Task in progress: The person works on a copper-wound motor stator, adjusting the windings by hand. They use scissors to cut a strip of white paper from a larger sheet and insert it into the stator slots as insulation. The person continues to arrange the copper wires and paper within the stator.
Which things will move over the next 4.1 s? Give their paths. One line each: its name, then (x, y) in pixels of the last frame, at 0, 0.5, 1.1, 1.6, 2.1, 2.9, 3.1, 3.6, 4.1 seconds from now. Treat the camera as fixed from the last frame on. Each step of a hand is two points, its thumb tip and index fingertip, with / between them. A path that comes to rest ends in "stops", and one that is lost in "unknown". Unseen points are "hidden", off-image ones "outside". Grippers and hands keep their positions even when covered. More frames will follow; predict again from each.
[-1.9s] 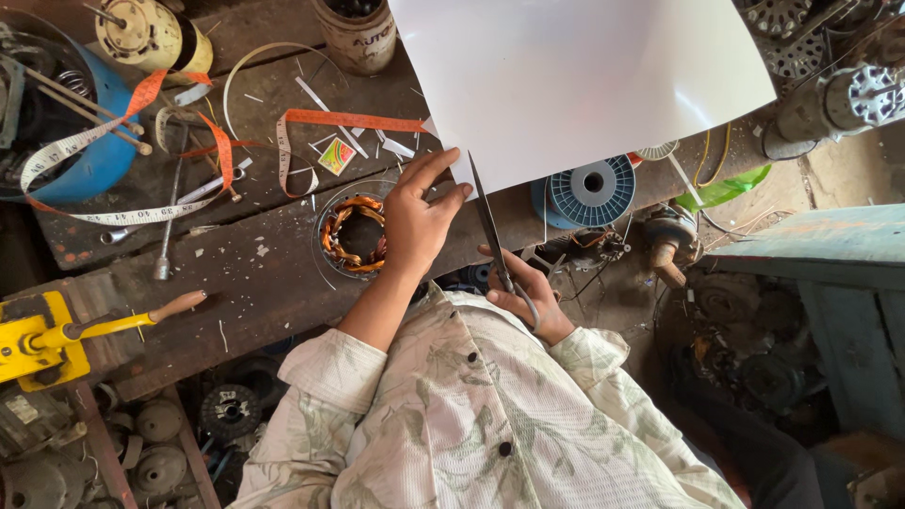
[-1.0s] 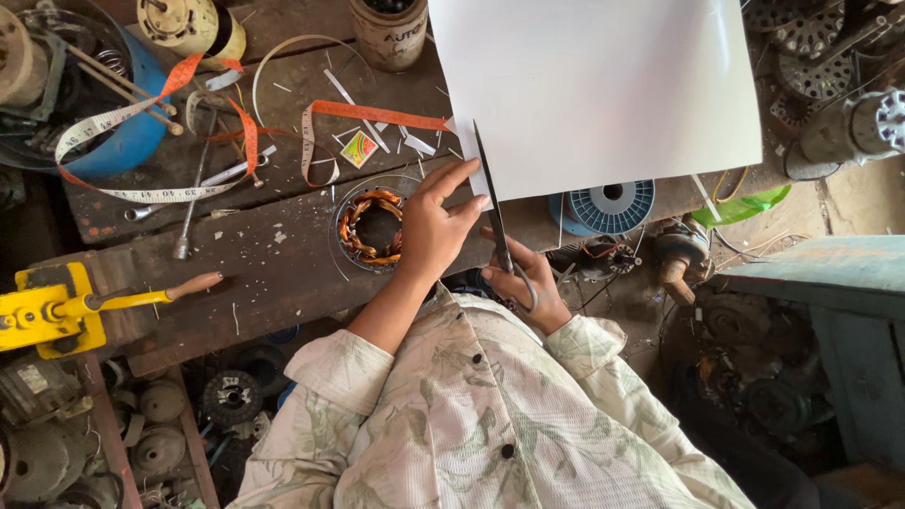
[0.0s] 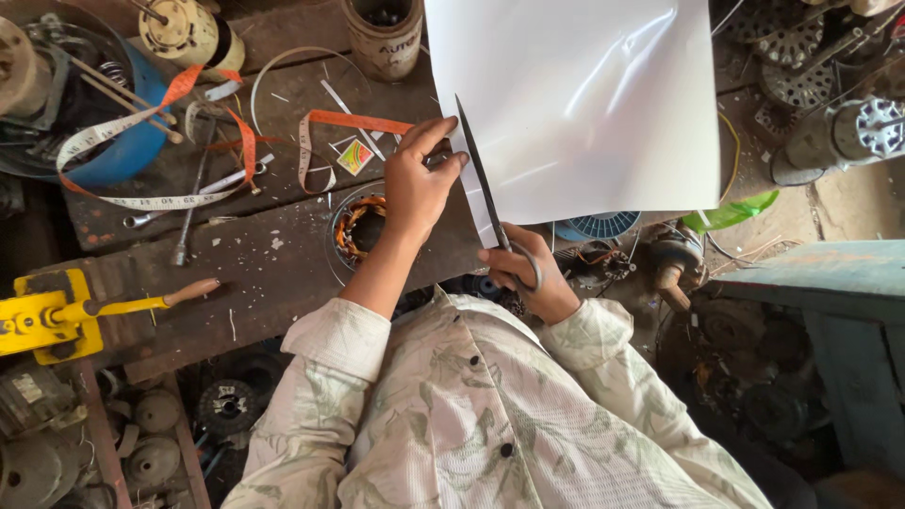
large metal scissors: (493, 216) (485, 183) (481, 194) (479, 176) (464, 142) (450, 124) (444, 121) (425, 77) (408, 57)
large white paper sheet: (583, 106) (575, 85) (573, 88) (583, 87) (577, 80) (568, 73) (569, 68) (557, 44) (551, 24)
long white paper strip: hidden (477, 196) (470, 199) (482, 205) (480, 199) (487, 201) (478, 189) (472, 173) (463, 150)
left hand: (461, 158)/(453, 119) (466, 161)/(452, 120) (434, 83)/(425, 45) (445, 118)/(431, 79) (447, 125)/(431, 82) (418, 65)/(404, 20) (414, 63)/(400, 21) (411, 66)/(396, 22) outside
right hand: (485, 255)/(484, 258) (482, 233)/(473, 213) (472, 242)/(461, 215) (461, 231)/(461, 194) (452, 203)/(447, 173) (443, 199)/(440, 160) (438, 199)/(437, 162) (419, 163)/(410, 128) (423, 161)/(418, 137)

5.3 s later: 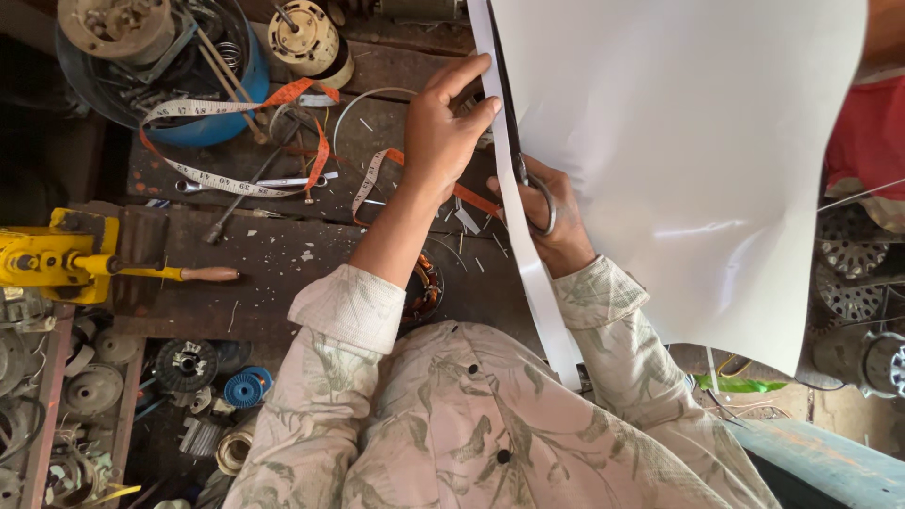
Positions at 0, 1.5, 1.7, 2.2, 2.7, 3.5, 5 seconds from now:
large metal scissors: (518, 153) (722, 247) (857, 391) (684, 370) (577, 373) (526, 311) (487, 245)
large white paper sheet: (679, 163) (669, 179) (648, 160) hidden hidden hidden hidden
long white paper strip: (515, 219) (472, 335) (532, 311) (489, 293) (389, 311) (402, 216) (441, 238)
left hand: (497, 103)/(490, 57) (556, 228)/(552, 222) (516, 153)/(514, 155) (476, 233)/(454, 184) (382, 240)/(389, 226) (398, 209)/(368, 140) (432, 326)/(411, 287)
right hand: (494, 207)/(494, 183) (649, 334)/(656, 246) (753, 438)/(775, 354) (622, 404)/(655, 362) (527, 416)/(557, 365) (474, 339)/(504, 297) (446, 273)/(467, 241)

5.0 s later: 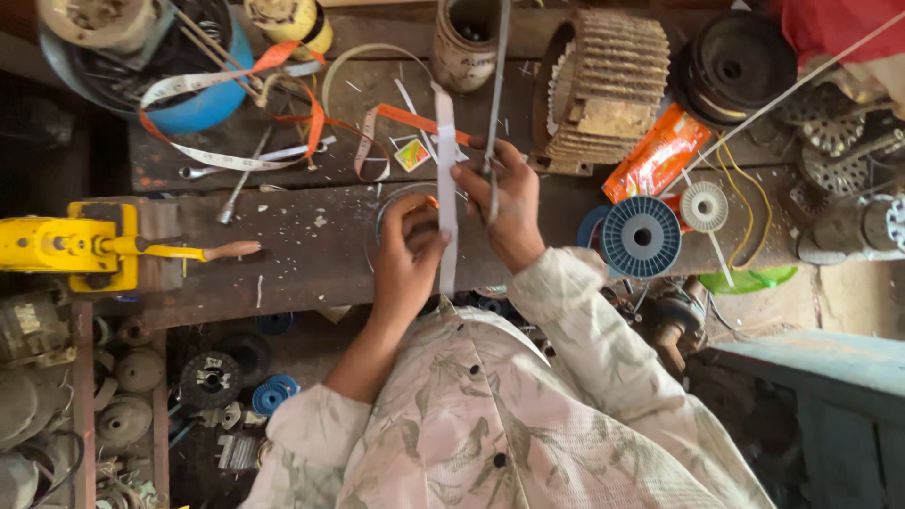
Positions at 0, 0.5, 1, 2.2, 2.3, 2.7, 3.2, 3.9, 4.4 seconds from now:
large metal scissors: (492, 141) (506, 244) (502, 255) (498, 227) (495, 228) (489, 234) (495, 225) stops
long white paper strip: (445, 141) (423, 114) (437, 93) (457, 105) (458, 105) (456, 119) (471, 149) (482, 175) (481, 190)
left hand: (447, 234)/(421, 199) (448, 208)/(438, 164) (462, 173)/(446, 117) (481, 210)/(471, 155) (482, 211)/(473, 156) (463, 152)/(454, 113) (477, 187)/(465, 141) (486, 211)/(478, 168) (477, 181)/(468, 134)
right hand: (455, 173)/(471, 144) (510, 281)/(485, 259) (492, 298)/(477, 262) (480, 261)/(481, 262) (479, 262)/(475, 258) (474, 272)/(466, 241) (479, 271)/(469, 239) (480, 259)/(472, 238) (480, 257)/(468, 233)

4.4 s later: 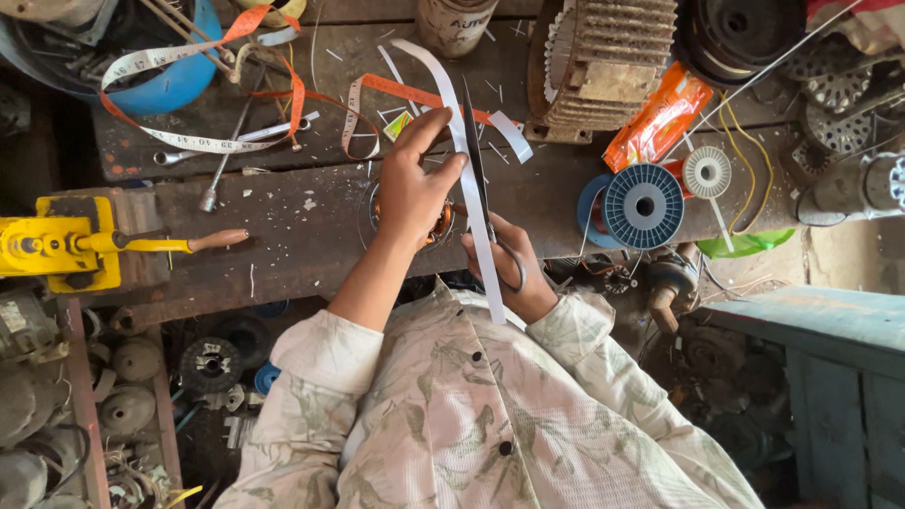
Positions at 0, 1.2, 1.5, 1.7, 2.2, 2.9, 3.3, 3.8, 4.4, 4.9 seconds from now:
large metal scissors: (485, 205) (480, 205) (481, 203) (481, 204) (486, 189) (484, 201) (482, 177) (476, 215) (486, 194) (506, 199)
long white paper strip: (467, 170) (457, 152) (463, 158) (462, 159) (470, 159) (477, 185) (483, 198) (500, 208) (502, 237) (493, 246)
left hand: (461, 160)/(448, 109) (451, 134)/(438, 85) (455, 146)/(440, 98) (458, 146)/(440, 99) (472, 170)/(457, 124) (460, 143)/(449, 100) (469, 161)/(457, 119) (462, 140)/(448, 101) (475, 170)/(463, 124) (472, 188)/(462, 147)
right hand: (469, 243)/(456, 216) (474, 257)/(464, 242) (467, 255)/(462, 224) (465, 246)/(456, 212) (467, 237)/(457, 207) (464, 245)/(458, 209) (466, 234)/(457, 203) (463, 247)/(455, 212) (467, 245)/(459, 212) (490, 233)/(491, 212)

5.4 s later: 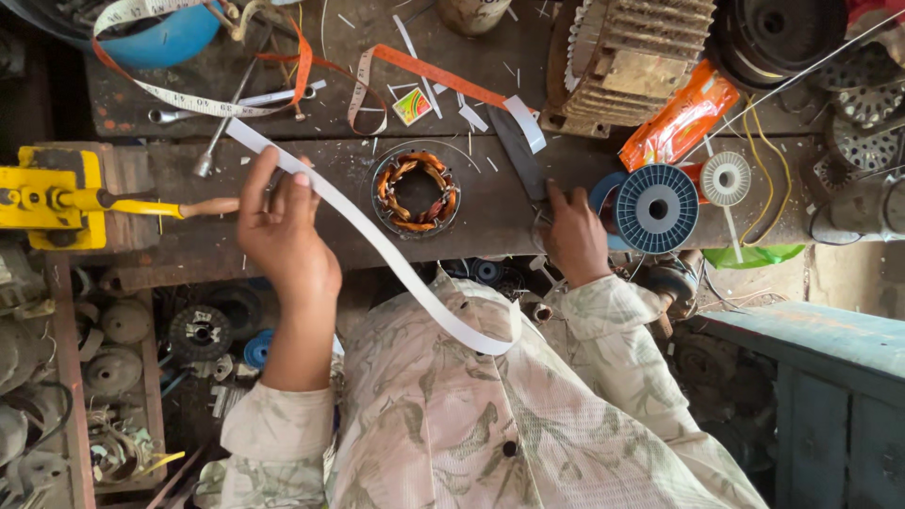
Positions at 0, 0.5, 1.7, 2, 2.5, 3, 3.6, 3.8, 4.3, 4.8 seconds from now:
large metal scissors: (530, 173) (505, 185) stops
long white paper strip: (375, 238) (459, 222) (396, 216) (403, 222) (416, 232) (432, 203) (452, 166) (467, 136) (471, 141) (452, 126)
left hand: (305, 180)/(277, 155) (383, 173)/(329, 127) (395, 201)/(390, 191) (391, 201)/(399, 180) (395, 202)/(397, 182) (413, 225)/(398, 181) (411, 231)/(397, 181) stops
right hand: (548, 225)/(553, 186) (433, 208)/(419, 198) (408, 258)/(398, 228) (418, 258)/(410, 238) (432, 240)/(430, 228) (451, 253)/(427, 228) (457, 200)/(445, 186) (449, 192)/(442, 176) (443, 188)/(461, 144) (446, 170)/(451, 162)

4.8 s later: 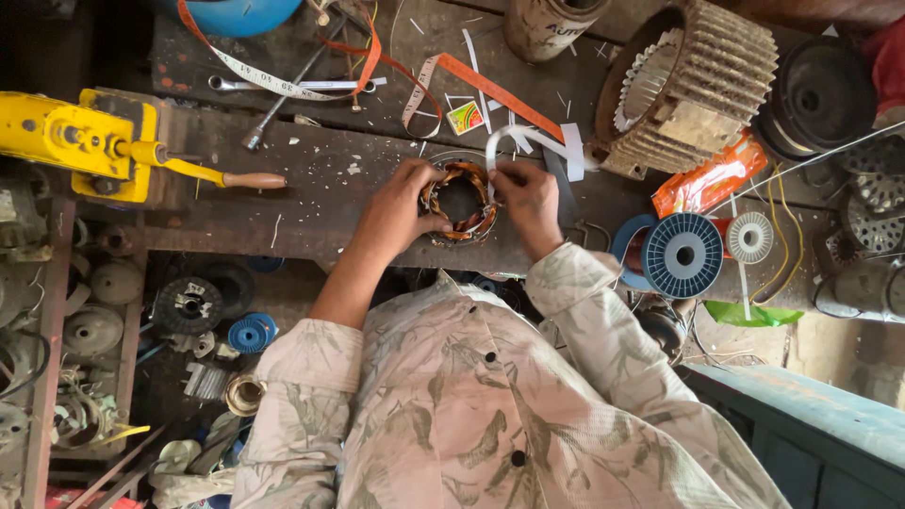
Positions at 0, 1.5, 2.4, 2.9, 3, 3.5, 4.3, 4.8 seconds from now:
long white paper strip: (506, 131) (339, 211) (355, 206) (354, 212) (352, 211) (340, 221) (339, 217) (355, 252)
left hand: (448, 228)/(440, 179) (453, 227)/(442, 167) (450, 233)/(459, 170) (449, 234)/(449, 174) (448, 234)/(449, 173) (447, 234)/(459, 164) (449, 232)/(449, 162) (453, 228)/(445, 172)
right hand: (492, 173)/(496, 167) (467, 209)/(485, 157) (467, 213)/(490, 173) (467, 214)/(487, 186) (467, 216)/(487, 186) (468, 215)/(495, 170) (466, 214)/(487, 164) (467, 212)/(491, 162)

